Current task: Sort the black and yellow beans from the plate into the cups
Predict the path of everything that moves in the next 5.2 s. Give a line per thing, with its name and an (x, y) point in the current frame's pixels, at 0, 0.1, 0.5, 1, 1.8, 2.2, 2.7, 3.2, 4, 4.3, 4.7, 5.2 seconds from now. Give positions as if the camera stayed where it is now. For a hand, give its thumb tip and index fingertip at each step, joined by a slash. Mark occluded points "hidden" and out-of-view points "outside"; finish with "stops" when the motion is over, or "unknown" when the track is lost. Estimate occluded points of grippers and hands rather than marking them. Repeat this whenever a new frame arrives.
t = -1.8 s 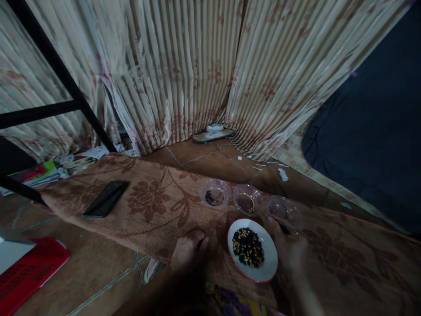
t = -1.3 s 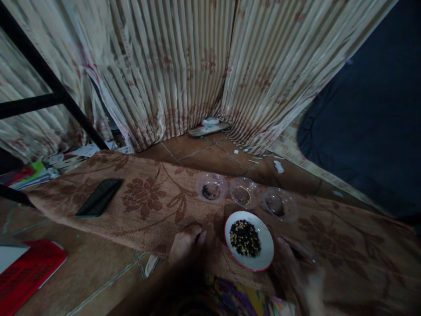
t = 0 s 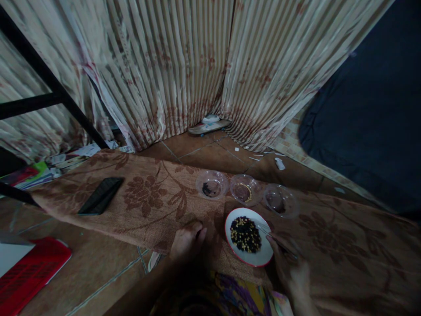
metal tweezers: (277, 241) (277, 240) (279, 241) (311, 227) (302, 241) (286, 249) stops
right hand: (271, 242)/(268, 238) (270, 242)/(269, 239) (273, 242)/(270, 238) (303, 224)/(300, 223) (290, 235)/(290, 234) (279, 247)/(278, 246) (277, 247)/(275, 246) stops

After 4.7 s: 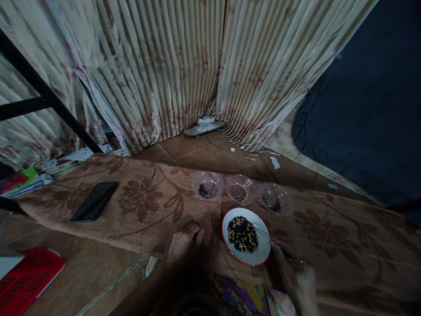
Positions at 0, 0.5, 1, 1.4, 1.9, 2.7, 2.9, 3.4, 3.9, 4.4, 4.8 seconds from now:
metal tweezers: (279, 246) (279, 247) (278, 247) (277, 247) (278, 247) (312, 229) (298, 242) (283, 248) (280, 248) (281, 248) (288, 248)
right hand: (274, 246)/(271, 244) (274, 247)/(271, 244) (272, 247)/(270, 244) (271, 247)/(270, 244) (274, 247)/(271, 244) (298, 226)/(298, 225) (285, 239)/(285, 236) (279, 249)/(275, 246) (275, 249)/(272, 245) (277, 249)/(273, 246) (281, 248)/(278, 246)

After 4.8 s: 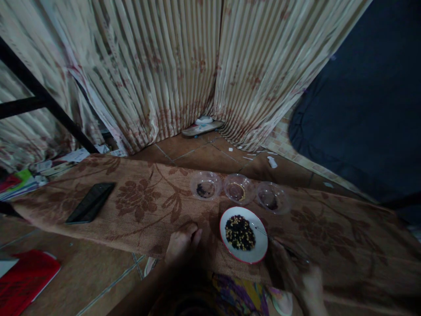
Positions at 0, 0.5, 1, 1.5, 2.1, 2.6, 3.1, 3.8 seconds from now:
metal tweezers: (284, 246) (307, 228) (300, 232) (278, 243) (274, 243) (274, 242) (290, 239) (299, 237)
right hand: (277, 246)/(275, 243) (298, 225)/(296, 224) (288, 228)/(290, 229) (272, 243)/(272, 241) (270, 243)/(268, 241) (268, 242)/(267, 240) (281, 237)/(281, 234) (287, 233)/(289, 232)

